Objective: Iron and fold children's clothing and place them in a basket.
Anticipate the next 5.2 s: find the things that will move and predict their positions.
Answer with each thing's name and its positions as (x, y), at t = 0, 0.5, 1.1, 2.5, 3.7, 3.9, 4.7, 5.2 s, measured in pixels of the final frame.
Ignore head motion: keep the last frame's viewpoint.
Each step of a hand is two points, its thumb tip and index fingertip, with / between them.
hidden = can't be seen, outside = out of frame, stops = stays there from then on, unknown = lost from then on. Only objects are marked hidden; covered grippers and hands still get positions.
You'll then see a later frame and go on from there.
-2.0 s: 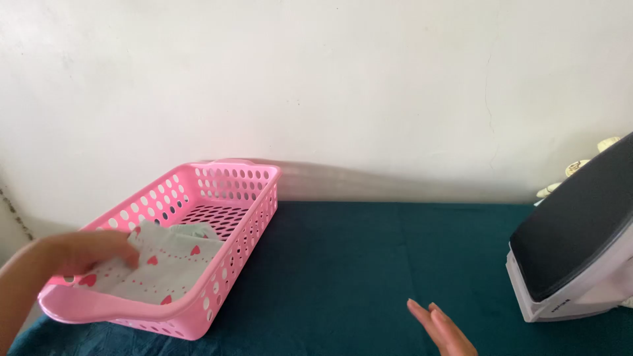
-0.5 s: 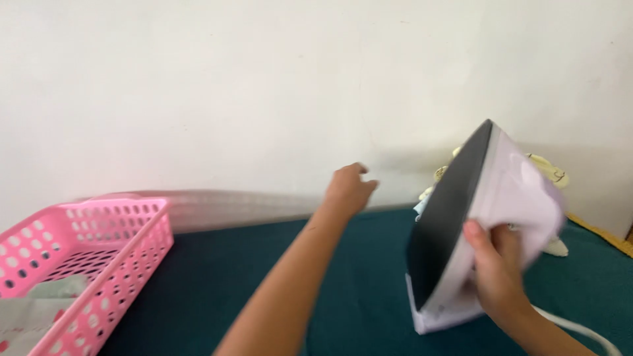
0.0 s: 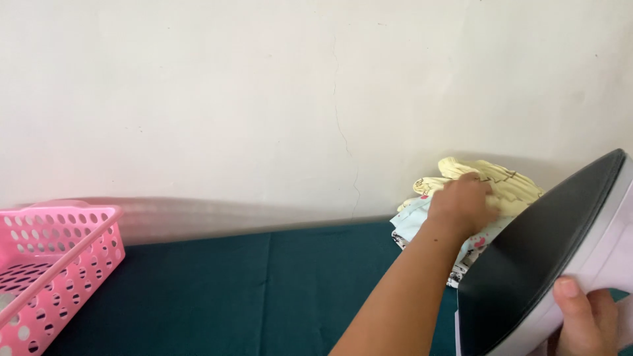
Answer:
white and purple iron: (559, 267) (553, 262) (538, 283) (510, 259) stops
yellow bunny-print pants: (494, 186) (441, 114) (310, 299) (295, 340) (262, 258) (254, 236) (256, 246) outside
left hand: (497, 216)/(491, 193) (376, 95)/(372, 98) (277, 283)/(265, 241) (312, 315)/(317, 268) (132, 186)/(169, 175) (123, 115)/(135, 113) (22, 122)/(57, 148) (123, 313)/(122, 303)
right hand: (563, 280)/(569, 248) (564, 267)/(575, 243) (547, 260)/(559, 235) (351, 275)/(333, 247) (368, 228)/(367, 229) (323, 216)/(312, 231) (482, 235)/(475, 231) outside

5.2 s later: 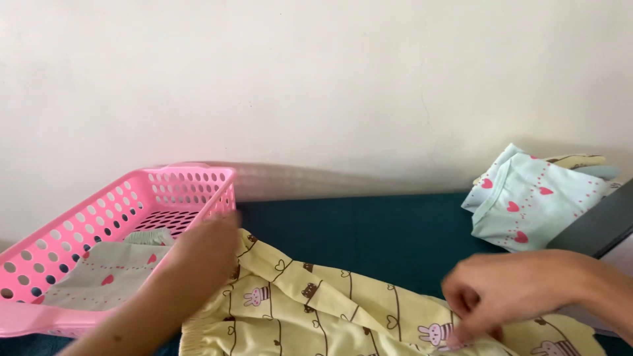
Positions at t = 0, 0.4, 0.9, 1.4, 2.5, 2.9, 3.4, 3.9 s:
yellow bunny-print pants: (336, 311) (335, 300) (332, 288) (314, 254) (299, 265) (307, 274) (319, 272) (324, 269)
left hand: (220, 255)/(218, 248) (260, 256)/(272, 244) (252, 222)/(265, 226) (223, 176)/(254, 180) (244, 272)/(228, 269) (233, 263)/(206, 252) (304, 277)/(320, 243) (319, 296)/(325, 249)
right hand: (458, 354)/(484, 330) (464, 295)/(463, 291) (433, 249)/(431, 260) (450, 280)/(440, 288) (361, 337)/(373, 332) (376, 280)/(387, 283) (481, 344)/(489, 326) (506, 262)/(493, 251)

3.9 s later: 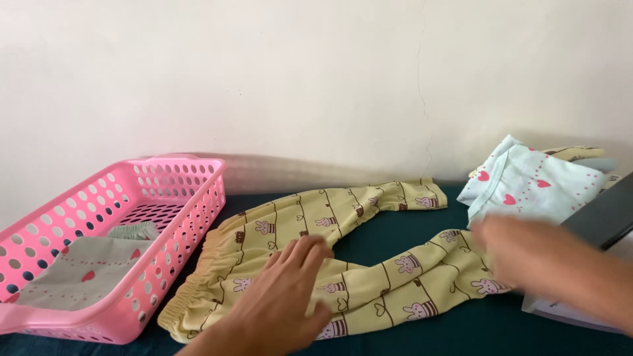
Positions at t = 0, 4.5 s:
white and purple iron: (603, 227) (525, 222)
yellow bunny-print pants: (321, 269) (307, 274)
left hand: (316, 297)/(323, 247) (279, 355)/(296, 338)
right hand: (509, 261)/(495, 250) (483, 193)/(494, 191)

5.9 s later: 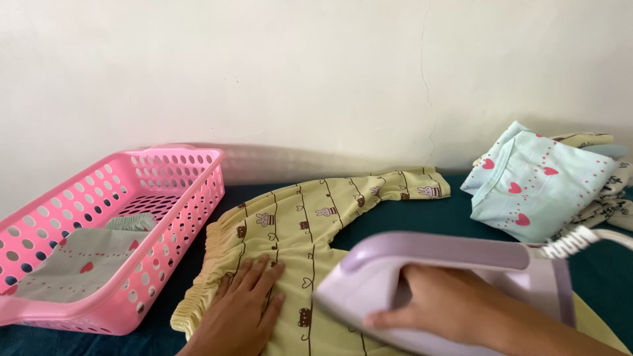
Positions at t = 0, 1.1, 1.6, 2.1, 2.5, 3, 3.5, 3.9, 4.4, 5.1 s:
white and purple iron: (450, 289) (492, 280) (516, 287) (563, 259) (599, 226) (537, 305) (526, 328) (509, 322) (520, 322) (534, 276)
left hand: (278, 295)/(276, 267) (326, 304)/(302, 258) outside/(279, 266) (375, 352)/(379, 300) (480, 354)/(479, 294) (377, 264)/(383, 243) (362, 262)/(375, 245) (362, 261)/(375, 243) (354, 256)/(371, 241) (339, 255)/(366, 247)
right hand: (372, 330)/(380, 278) (408, 298)/(418, 244) (421, 289)/(448, 247) (480, 247)/(495, 224) (546, 182)/(561, 189) (472, 342)/(482, 284) outside/(454, 293) outside/(440, 290) outside/(451, 283) (461, 311)/(476, 267)

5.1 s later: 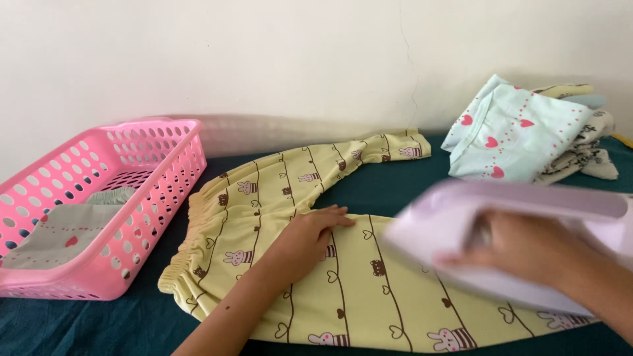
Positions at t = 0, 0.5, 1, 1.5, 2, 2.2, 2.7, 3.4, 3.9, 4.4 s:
white and purple iron: (514, 242) (520, 254) (517, 267) (508, 276) (473, 273) (447, 276) (391, 287) (340, 286) (318, 282) (316, 271)
yellow bunny-print pants: (282, 227) (282, 227) (282, 227) (282, 227) (282, 227) (282, 227) (288, 235) (285, 226) (286, 220) (288, 207)
left hand: (326, 232)/(352, 223) (327, 233)/(354, 221) (328, 232)/(353, 222) (329, 229)/(354, 223) (304, 219)/(313, 212) (244, 245)/(213, 229) (206, 271)/(177, 276) (226, 261)/(196, 268) (222, 247)/(197, 261) (216, 246)/(200, 258)
right hand: (444, 280)/(460, 238) (464, 290)/(481, 247) (465, 305)/(453, 245) (454, 323)/(450, 261) (390, 314)/(405, 255) (355, 320)/(380, 268) (293, 335)/(290, 267) (270, 343)/(274, 266) (244, 337)/(245, 250) (243, 316)/(251, 241)

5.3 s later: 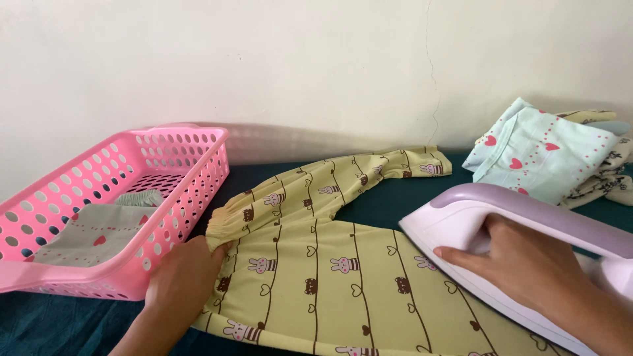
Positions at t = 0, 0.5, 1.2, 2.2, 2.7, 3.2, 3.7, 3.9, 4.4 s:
white and purple iron: (519, 257) (324, 291) (533, 294) (526, 290) (488, 298) (344, 303) (327, 300) (317, 299) (347, 292)
yellow bunny-print pants: (307, 242) (316, 222) (317, 238) (317, 238) (319, 240) (315, 235) (313, 232) (313, 231) (314, 224)
right hand: (440, 256)/(491, 238) (251, 322)/(253, 253) (482, 331)/(488, 283) (474, 340)/(476, 295) (420, 353)/(428, 299) outside/(272, 278) (250, 349)/(255, 263) (246, 349)/(253, 262) (270, 332)/(272, 256)

